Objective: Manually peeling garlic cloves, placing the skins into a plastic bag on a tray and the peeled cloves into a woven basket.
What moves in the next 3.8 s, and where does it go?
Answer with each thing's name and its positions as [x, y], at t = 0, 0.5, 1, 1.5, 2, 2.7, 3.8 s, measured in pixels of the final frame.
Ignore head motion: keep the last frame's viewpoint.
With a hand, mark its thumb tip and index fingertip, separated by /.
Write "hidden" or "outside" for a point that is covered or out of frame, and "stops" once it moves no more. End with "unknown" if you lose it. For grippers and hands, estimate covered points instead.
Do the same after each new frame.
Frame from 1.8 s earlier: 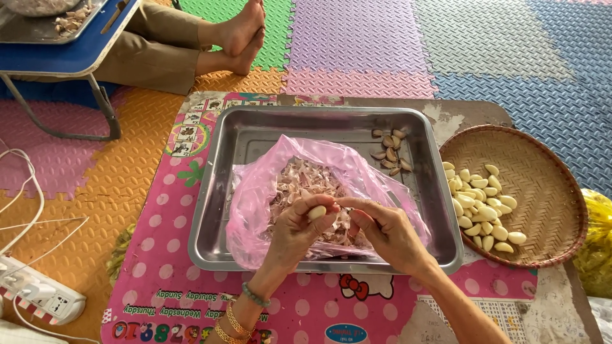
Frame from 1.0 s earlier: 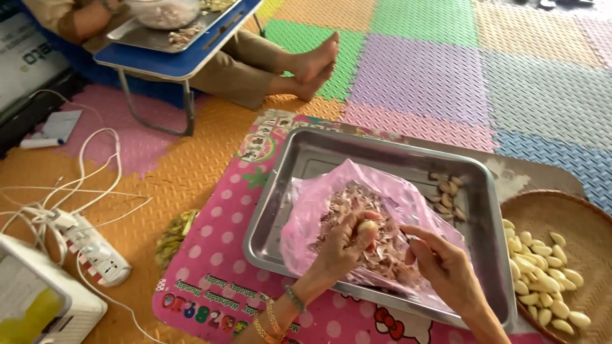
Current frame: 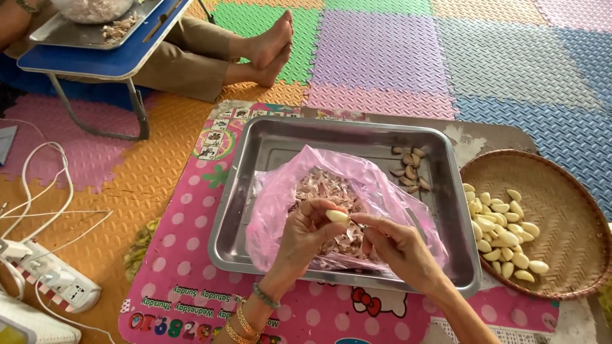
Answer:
small black-handled knife: [364, 229] [382, 222] [366, 225] [367, 226] hidden hidden hidden
left hand: [341, 229]/[335, 208] [330, 216]/[330, 201] [335, 218]/[336, 205] [336, 217]/[337, 206] [336, 217]/[340, 205] [341, 222]/[341, 208] [338, 213]/[347, 198]
right hand: [369, 239]/[353, 218] [376, 229]/[366, 217] [367, 236]/[355, 212] [366, 236]/[354, 214] [373, 232]/[361, 210] [367, 237]/[354, 215] [378, 227]/[363, 208]

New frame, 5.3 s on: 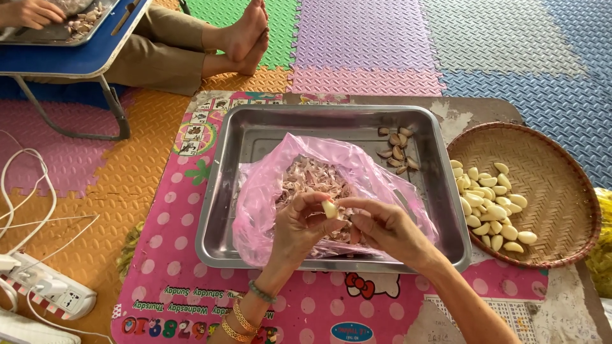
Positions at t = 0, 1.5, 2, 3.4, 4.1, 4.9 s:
large pale garlic clove: [329, 208] [334, 209] [345, 200] [338, 180] [355, 190] [352, 190]
left hand: [343, 226]/[328, 198] [333, 218]/[334, 188] [348, 208]/[348, 182] [334, 188]/[331, 163] [356, 197]/[348, 180] [347, 195]/[341, 182]
right hand: [357, 218]/[340, 203] [379, 202]/[364, 187] [366, 239]/[359, 222] [375, 219]/[361, 197] [380, 207]/[367, 188] [390, 202]/[377, 188]

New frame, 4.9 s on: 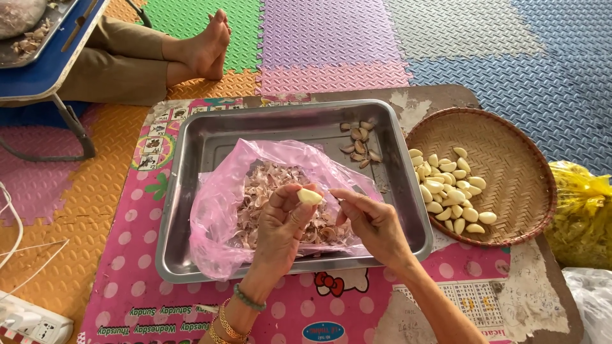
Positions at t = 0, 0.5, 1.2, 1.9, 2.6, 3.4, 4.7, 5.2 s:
small black-handled knife: [346, 204] [335, 212] [334, 212] [333, 213] [343, 216] [355, 220] [360, 215] [356, 222]
left hand: [304, 203]/[298, 189] [316, 211]/[305, 193] [312, 212]/[301, 194] [316, 213]/[305, 198] [309, 208]/[304, 189] [300, 205]/[302, 177] [301, 205]/[304, 183] [297, 203]/[298, 184]
right hand: [346, 206]/[333, 194] [339, 216]/[324, 195] [339, 209]/[324, 196] [333, 215]/[318, 198] [340, 207]/[325, 194] [342, 216]/[330, 202] [349, 211]/[333, 198] [344, 219]/[327, 203]

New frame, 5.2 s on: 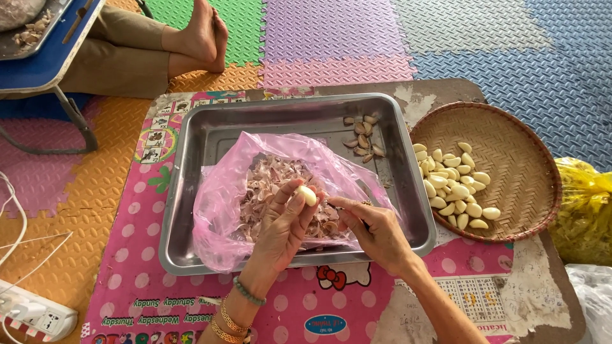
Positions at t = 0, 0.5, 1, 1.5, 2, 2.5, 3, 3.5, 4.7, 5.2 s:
large pale garlic clove: [307, 196] [315, 195] [319, 199] [316, 199] [318, 199] [310, 199] [442, 184] hidden hidden hidden
small black-handled knife: [358, 218] [348, 212] [344, 212] [345, 212] [368, 226] [387, 238] [403, 248] [412, 251] [429, 242] [361, 184]
left hand: [298, 198]/[299, 180] [307, 201]/[305, 185] [312, 205]/[311, 186] [306, 204]/[307, 184] [307, 204]/[308, 186] [295, 198]/[301, 180] [439, 190]/[443, 175] [394, 154]/[401, 142] [326, 184]/[333, 164] [332, 196]/[329, 176]
right hand: [345, 215]/[328, 199] [343, 214]/[328, 198] [348, 211]/[332, 192] [344, 212]/[328, 194] [344, 208]/[330, 194] [352, 204]/[338, 190] [350, 233]/[343, 225] [355, 227]/[353, 221] [359, 217]/[366, 203] [359, 193]/[348, 170]

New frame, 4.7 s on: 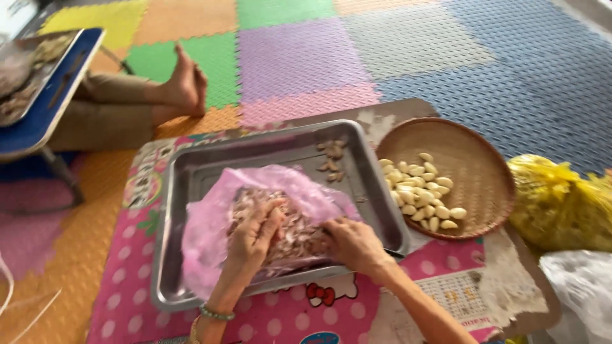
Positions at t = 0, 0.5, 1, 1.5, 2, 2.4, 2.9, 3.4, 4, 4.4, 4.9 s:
small unpeeled garlic clove: [278, 216] [281, 218] [257, 244] [280, 259] [293, 266] [286, 260] [261, 248] [264, 254] [257, 252] [253, 251] [210, 302]
small black-handled knife: [386, 251] [310, 212] [278, 238] [302, 230] [386, 233] [358, 210] [310, 233] [293, 242] [291, 242] [292, 241] hidden
pink plastic bag of garlic skins: [268, 227] [268, 227] [268, 227] [268, 227] [253, 251] [243, 250] [204, 276] stops
left hand: [278, 219]/[283, 199] [286, 228]/[281, 211] [263, 254]/[258, 240] [284, 267]/[281, 258] [294, 273]/[293, 259] [300, 277]/[287, 255] [269, 258]/[265, 244] [271, 264]/[264, 249] [262, 263]/[260, 246] [259, 263]/[253, 246] [234, 283]/[232, 272]
right hand: [321, 242]/[325, 227] [310, 221]/[296, 202] [270, 244]/[253, 233] [292, 234]/[285, 223] [334, 227]/[337, 199] [341, 219]/[340, 190] [289, 248]/[284, 217] [275, 256]/[272, 238] [273, 255]/[270, 232] [274, 251]/[265, 229] [255, 280]/[239, 267]

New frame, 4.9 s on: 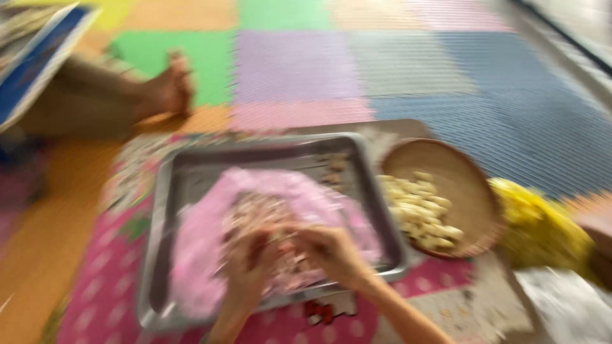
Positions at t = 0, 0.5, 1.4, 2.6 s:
small unpeeled garlic clove: [248, 260] [203, 293] [308, 218] [308, 220]
left hand: [276, 247]/[274, 237] [206, 306]/[190, 295] [313, 232]/[306, 214] [314, 228]/[305, 220]
right hand: [300, 248]/[286, 232] [233, 290]/[215, 281] [329, 232]/[317, 212] [332, 226]/[319, 213]

